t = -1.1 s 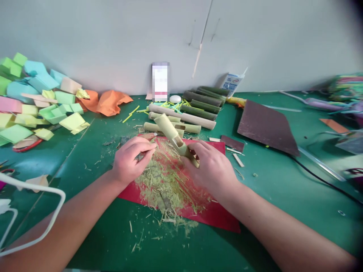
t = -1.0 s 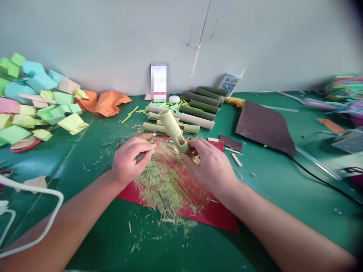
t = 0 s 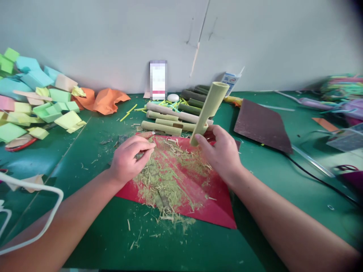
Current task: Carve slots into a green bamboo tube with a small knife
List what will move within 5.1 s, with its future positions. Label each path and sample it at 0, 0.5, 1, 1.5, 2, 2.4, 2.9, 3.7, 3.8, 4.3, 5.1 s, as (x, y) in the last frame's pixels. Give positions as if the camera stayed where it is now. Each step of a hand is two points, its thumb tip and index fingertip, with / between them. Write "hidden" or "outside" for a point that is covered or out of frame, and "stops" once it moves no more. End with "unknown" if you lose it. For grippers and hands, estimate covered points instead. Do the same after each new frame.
slotted green bamboo tube: (206, 113) (203, 117) (200, 118) (196, 120) (199, 119) (196, 121) (199, 117) (170, 160) (168, 163) (168, 164) (169, 161)
right hand: (198, 136)/(199, 134) (196, 138)/(199, 137) (195, 139)/(197, 139) (194, 140)/(196, 138) (193, 140)/(196, 138) (193, 141)/(195, 138) (194, 141)/(197, 137) (180, 175)/(185, 174) (178, 176)/(183, 175) (175, 177)/(181, 175) (177, 171)/(183, 171)

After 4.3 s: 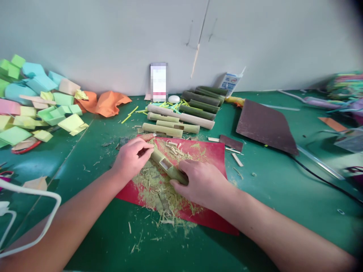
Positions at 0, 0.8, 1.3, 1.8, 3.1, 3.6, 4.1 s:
tiny worn sandpaper scrap: (142, 152) (142, 152) (146, 160) (140, 151) (142, 153) stops
right hand: (176, 179)/(183, 178) (178, 173)/(184, 173) (178, 176)/(183, 173) (179, 173)/(186, 167) (179, 174)/(185, 172) stops

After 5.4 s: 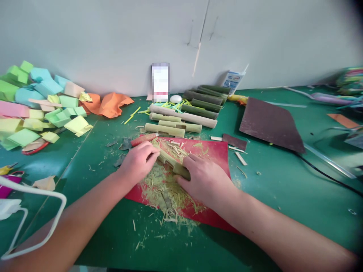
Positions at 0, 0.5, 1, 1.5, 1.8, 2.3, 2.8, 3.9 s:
tiny worn sandpaper scrap: (150, 156) (157, 163) (158, 165) (159, 167) (147, 155) (147, 154) (150, 154) (147, 151)
left hand: (163, 158)/(165, 158) (166, 160)/(169, 158) (171, 170)/(176, 167) (167, 165)/(172, 163) (158, 153)/(162, 149) (157, 151)/(160, 148) (160, 150)/(164, 147) (156, 148)/(159, 145)

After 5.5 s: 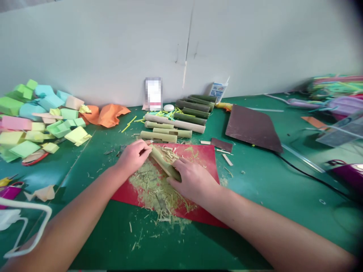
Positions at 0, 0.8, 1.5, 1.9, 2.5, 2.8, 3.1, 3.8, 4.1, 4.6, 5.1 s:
tiny worn sandpaper scrap: (142, 151) (149, 158) hidden hidden (138, 145) (142, 153) (144, 157) (143, 154) (142, 152) hidden hidden
left hand: (155, 155)/(154, 158) (156, 157)/(156, 160) (129, 138)/(132, 142) (132, 138)/(133, 141) (145, 149)/(143, 142) (150, 155)/(152, 150) (151, 156)/(154, 152) (152, 155)/(153, 150) (151, 153)/(153, 153) (154, 156)/(155, 160) (156, 158)/(156, 162)
right hand: (171, 178)/(175, 174) (172, 178)/(176, 174) (207, 142)/(212, 141) (209, 139)/(213, 137) (170, 171)/(168, 159) (170, 184)/(167, 170) (169, 181)/(167, 169) (168, 180)/(165, 168) stops

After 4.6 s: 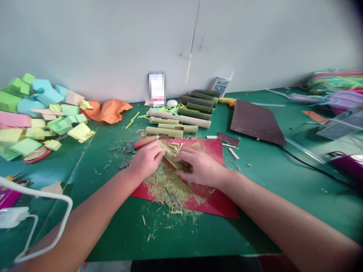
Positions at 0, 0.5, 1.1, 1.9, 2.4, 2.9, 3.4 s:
right hand: (180, 172)/(176, 164) (181, 171)/(176, 164) (180, 171)/(182, 167) (179, 171)/(189, 171) (179, 171)/(190, 172) (179, 172)/(190, 171) (180, 170)/(191, 168)

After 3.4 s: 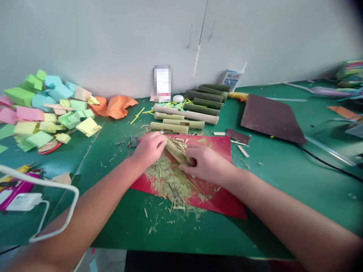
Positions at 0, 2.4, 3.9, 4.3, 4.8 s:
small dark brown sandpaper rectangle: (238, 136) (232, 132) (185, 152) (183, 153) (186, 153)
left hand: (170, 148)/(170, 153) (157, 139)/(158, 140) (171, 146)/(169, 144) (177, 154)/(177, 147) (176, 152)/(178, 148)
right hand: (184, 167)/(195, 166) (228, 137)/(229, 129) (190, 143)/(179, 155) (185, 151)/(184, 162) (189, 142)/(186, 163)

